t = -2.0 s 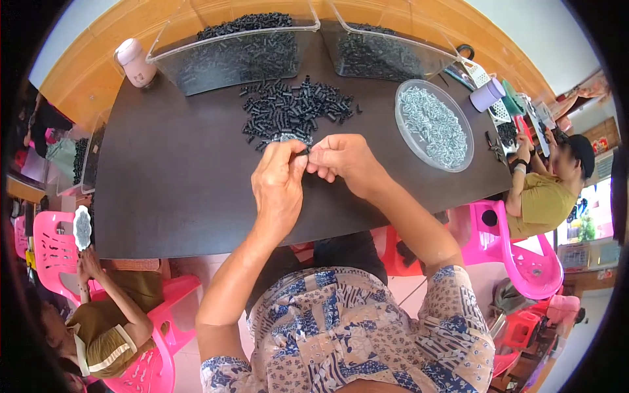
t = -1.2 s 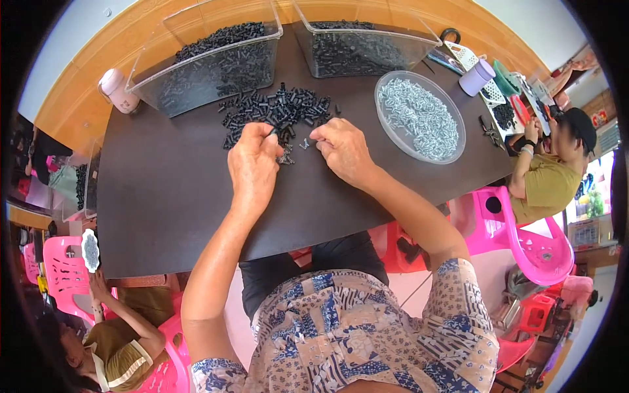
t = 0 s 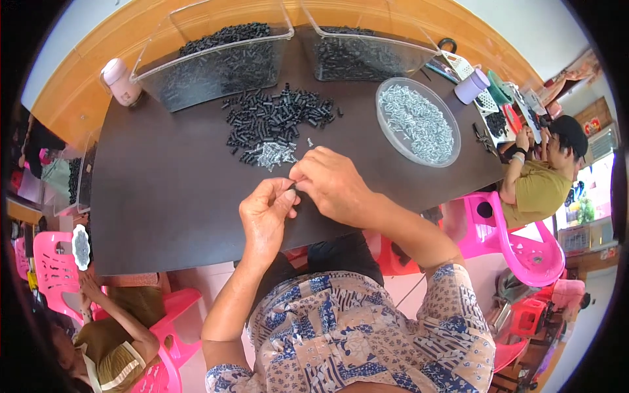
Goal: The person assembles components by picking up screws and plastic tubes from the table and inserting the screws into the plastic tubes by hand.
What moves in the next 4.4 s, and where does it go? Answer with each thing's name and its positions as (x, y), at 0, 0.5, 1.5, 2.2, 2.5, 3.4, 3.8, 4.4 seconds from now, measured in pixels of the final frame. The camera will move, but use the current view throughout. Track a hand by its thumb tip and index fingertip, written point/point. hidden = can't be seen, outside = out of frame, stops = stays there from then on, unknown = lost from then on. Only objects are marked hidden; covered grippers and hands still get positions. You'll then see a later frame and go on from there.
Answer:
black plastic tube: (293, 186) (296, 189) (302, 196) (302, 198) (302, 199) (301, 198) (298, 195) (300, 204)
small silver screw: hidden hidden hidden hidden hidden hidden (311, 168) (300, 193)
left hand: (292, 191)/(293, 184) (301, 197)/(302, 189) (301, 201)/(302, 195) (302, 202)/(301, 196) (301, 202)/(301, 196) (301, 203)/(301, 196) (297, 199)/(297, 191) (298, 208)/(300, 198)
right hand: (300, 184)/(301, 177) (304, 195)/(307, 190) (325, 110)/(322, 106) (321, 126)/(323, 120) (319, 122)/(319, 116) (329, 122)/(325, 118) (317, 168)/(310, 164) (307, 189)/(300, 182)

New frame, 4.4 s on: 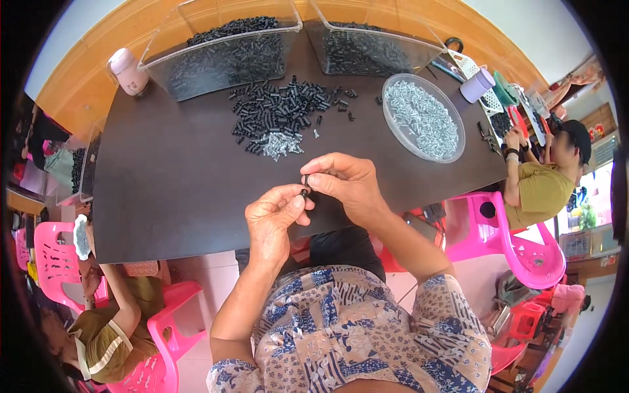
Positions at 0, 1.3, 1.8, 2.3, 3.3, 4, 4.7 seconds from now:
black plastic tube: (306, 194) (305, 202) (305, 200) (305, 202) (306, 205) (314, 191) (378, 23)
small silver screw: (306, 182) (308, 195) (307, 196) hidden hidden hidden hidden
left hand: (304, 197)/(305, 188) (303, 206)/(304, 199) (300, 208)/(304, 202) (301, 204)/(304, 202) (296, 208)/(309, 208) (305, 202)/(311, 197) (371, 125)/(369, 119)
right hand: (313, 178)/(306, 170) (314, 197)/(312, 189) (313, 198)/(310, 191) (311, 202)/(308, 194) (311, 208)/(303, 188) (319, 195)/(315, 172) (378, 29)/(384, 29)

